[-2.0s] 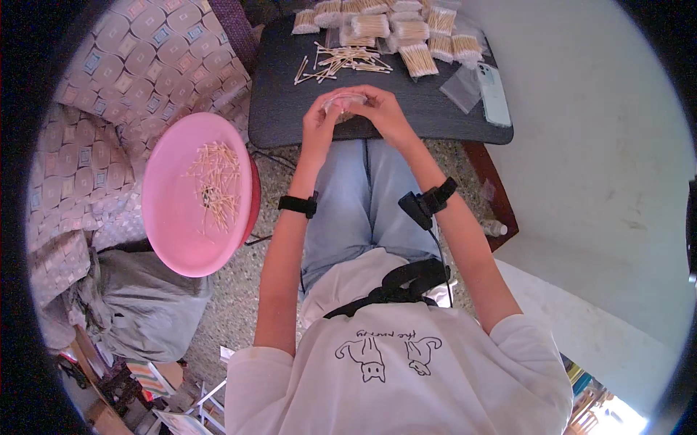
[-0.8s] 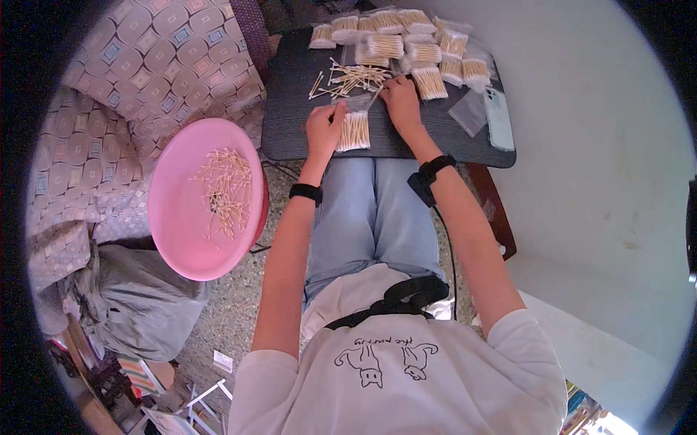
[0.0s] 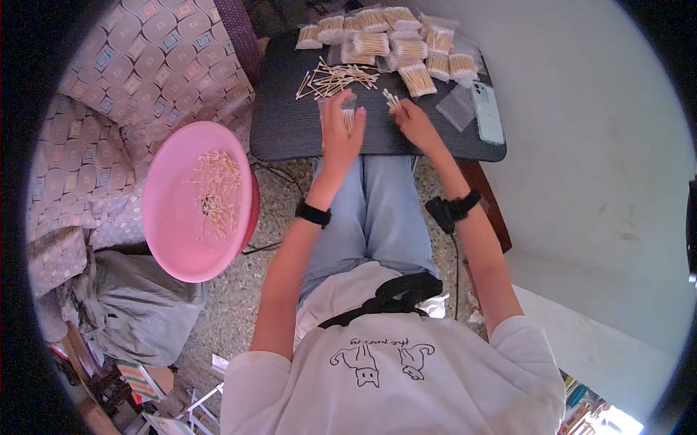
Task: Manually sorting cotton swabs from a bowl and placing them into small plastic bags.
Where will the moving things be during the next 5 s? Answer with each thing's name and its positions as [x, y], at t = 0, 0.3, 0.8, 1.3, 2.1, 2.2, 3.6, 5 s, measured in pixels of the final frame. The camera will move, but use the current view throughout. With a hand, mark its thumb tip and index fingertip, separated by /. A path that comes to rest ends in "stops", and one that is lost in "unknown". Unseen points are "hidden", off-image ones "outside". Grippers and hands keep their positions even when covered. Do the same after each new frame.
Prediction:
small clear bag of cotton swabs: [345, 119] [345, 119] [345, 119] [345, 119] [345, 119] [345, 119] [308, 123] [311, 135]
bunch of cotton swabs: [392, 101] [377, 122] [367, 122] [357, 133] [349, 141] [348, 141] [356, 116] [338, 145]
left hand: [361, 109]/[351, 93] [366, 99]/[373, 92] [363, 106]/[372, 101] [342, 115]/[351, 112] [327, 116]/[333, 120] [326, 115]/[335, 119] [337, 132]/[332, 122] [329, 143]/[330, 134]
right hand: [395, 110]/[393, 111] [376, 130]/[370, 132] [371, 130]/[379, 120] [377, 126]/[377, 117] [357, 144]/[356, 135] [356, 145]/[355, 138] [373, 120]/[372, 127] [348, 148]/[346, 159]

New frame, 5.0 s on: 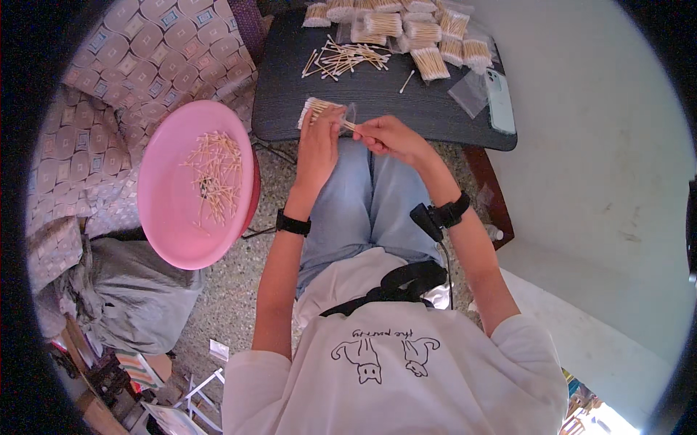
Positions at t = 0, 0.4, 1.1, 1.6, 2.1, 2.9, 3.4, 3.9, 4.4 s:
small clear bag of cotton swabs: [323, 113] [332, 117] [331, 119] [332, 116] [330, 109] [361, 102] stops
left hand: [338, 123]/[339, 114] [325, 122]/[322, 100] [319, 129]/[323, 104] [318, 128]/[323, 102] [326, 120]/[319, 96] [360, 100]/[360, 91] [350, 93]/[353, 89] [357, 90]/[360, 86] [359, 91]/[362, 89]
right hand: [357, 129]/[355, 141] [347, 123]/[348, 135] [351, 116]/[351, 123] [348, 117]/[346, 113] [345, 112]/[345, 105] [363, 96]/[357, 83] [361, 94]/[350, 89] [367, 88]/[358, 83] [371, 88]/[361, 87]

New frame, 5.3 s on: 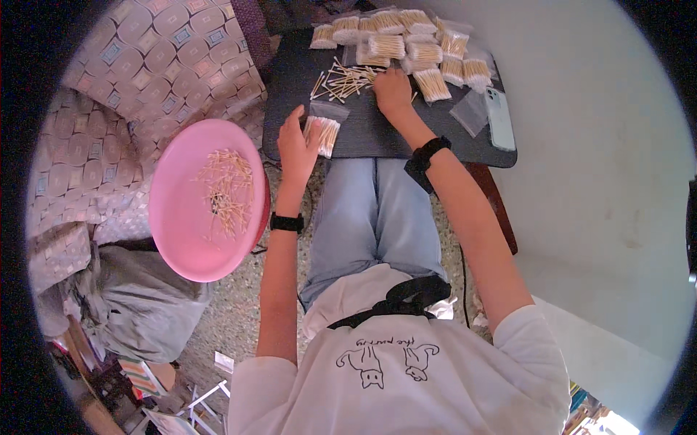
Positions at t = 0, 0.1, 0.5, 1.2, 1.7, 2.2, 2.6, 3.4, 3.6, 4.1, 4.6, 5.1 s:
bunch of cotton swabs: [376, 75] [375, 76] [388, 80] [388, 121] [380, 132] [375, 133] [364, 132] [368, 153] [372, 156] [398, 144] [365, 147] [365, 144]
left hand: [319, 122]/[302, 106] [317, 123]/[301, 107] [319, 128]/[305, 108] [387, 112]/[372, 104] [368, 108]/[381, 112] [362, 118]/[377, 114] [365, 125]/[381, 133] [364, 136]/[361, 146] [368, 137]/[366, 145] [322, 141]/[327, 128] [335, 144]/[329, 140] [332, 142]/[329, 139]
right hand: [380, 84]/[381, 82] [380, 84]/[382, 83] [400, 88]/[401, 86] [395, 132]/[391, 133] [381, 141]/[375, 141] [378, 140]/[369, 150] [379, 142]/[370, 154] [375, 153]/[372, 168] [380, 153]/[376, 168] [410, 145]/[406, 154] [379, 147]/[377, 155] [377, 145]/[373, 152]

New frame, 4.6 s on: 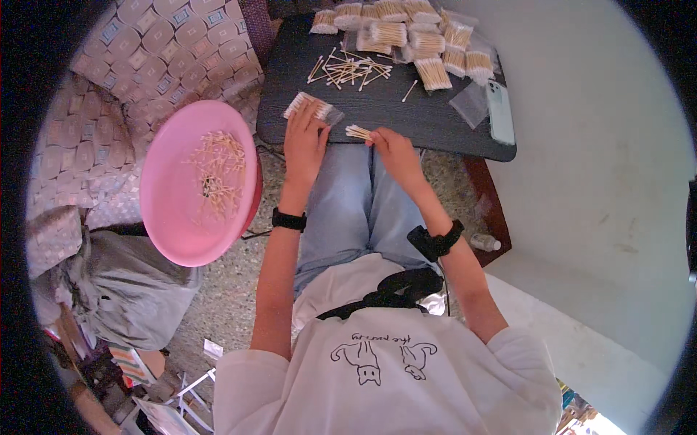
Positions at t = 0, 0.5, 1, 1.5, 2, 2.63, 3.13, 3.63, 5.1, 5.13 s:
small clear bag of cotton swabs: [310, 109] [309, 109] [309, 112] [310, 112] [307, 112] [310, 112] [309, 112] [313, 112] [363, 110] [363, 110]
bunch of cotton swabs: [360, 133] [360, 129] [342, 122] [344, 122] [336, 124] [333, 121] [333, 118] hidden hidden hidden
left hand: [330, 129]/[324, 124] [327, 126]/[324, 123] [333, 127]/[327, 129] [326, 126]/[322, 128] [326, 118]/[322, 114] [334, 123]/[329, 117] [335, 122]/[329, 118] [328, 120]/[325, 117] [358, 105]/[358, 97] [356, 104]/[357, 98]
right hand: [374, 133]/[372, 141] [373, 131]/[369, 138] [356, 124]/[351, 135] [357, 121]/[354, 132] [348, 123]/[347, 132] [335, 121]/[338, 124] [336, 120]/[337, 126] [333, 126]/[340, 109] [362, 105]/[362, 97] [361, 105]/[361, 98]

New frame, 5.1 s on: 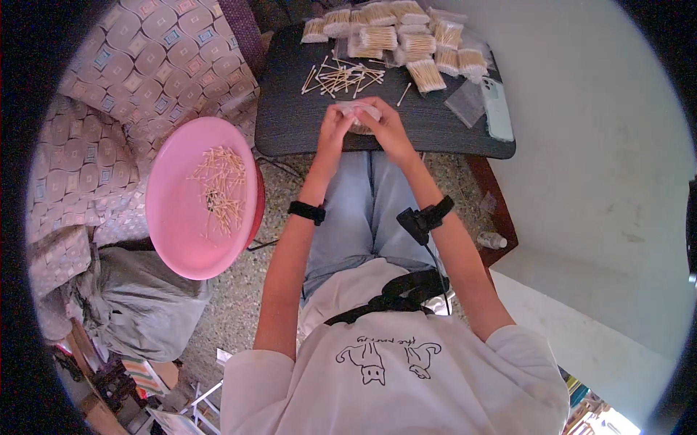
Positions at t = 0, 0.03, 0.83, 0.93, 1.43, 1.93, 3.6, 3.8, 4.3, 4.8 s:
small clear bag of cotton swabs: [358, 117] [358, 118] [356, 116] [358, 123] [360, 146] [355, 152] [353, 162] [352, 163] [365, 162] [361, 161]
left hand: [353, 112]/[353, 105] [351, 112]/[352, 106] [358, 111]/[354, 104] [355, 115]/[353, 109] [345, 119]/[350, 119] [340, 130]/[339, 123] [338, 141]/[336, 136] [337, 141]/[336, 137] [360, 153]/[354, 142] [345, 150]/[342, 146]
right hand: [357, 113]/[357, 105] [356, 112]/[356, 105] [371, 104]/[363, 103] [369, 110]/[367, 107] [376, 117]/[374, 113] [378, 132]/[376, 125] [371, 141]/[372, 134] [377, 141]/[376, 135] [376, 145]/[376, 139] [375, 147]/[376, 141]

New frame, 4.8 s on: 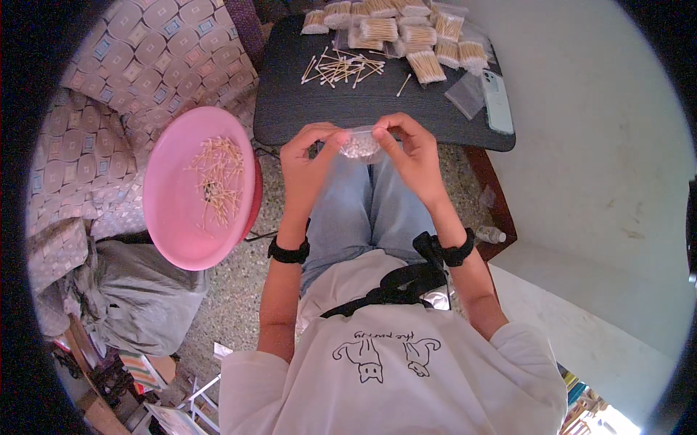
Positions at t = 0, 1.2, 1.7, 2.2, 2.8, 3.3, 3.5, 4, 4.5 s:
small clear bag of cotton swabs: [360, 146] [365, 151] [450, 110] [458, 44] stops
empty clear plastic bag: [466, 96] [466, 96] [466, 96] [466, 96] [466, 96] [466, 96] [471, 93] [442, 118] [395, 155]
left hand: [344, 138]/[342, 134] [346, 137]/[345, 123] [361, 124]/[360, 110] [352, 139]/[355, 136] [348, 148]/[351, 144] [352, 145]/[356, 141] [347, 162]/[353, 159] [376, 166]/[380, 163] [391, 182]/[388, 173]
right hand: [374, 135]/[375, 129] [377, 146]/[382, 130] [439, 122]/[444, 106] [450, 45]/[471, 27] [437, 63]/[443, 40] [397, 105]/[398, 83] [449, 109]/[457, 95] [446, 151]/[442, 138] [394, 172]/[396, 168]

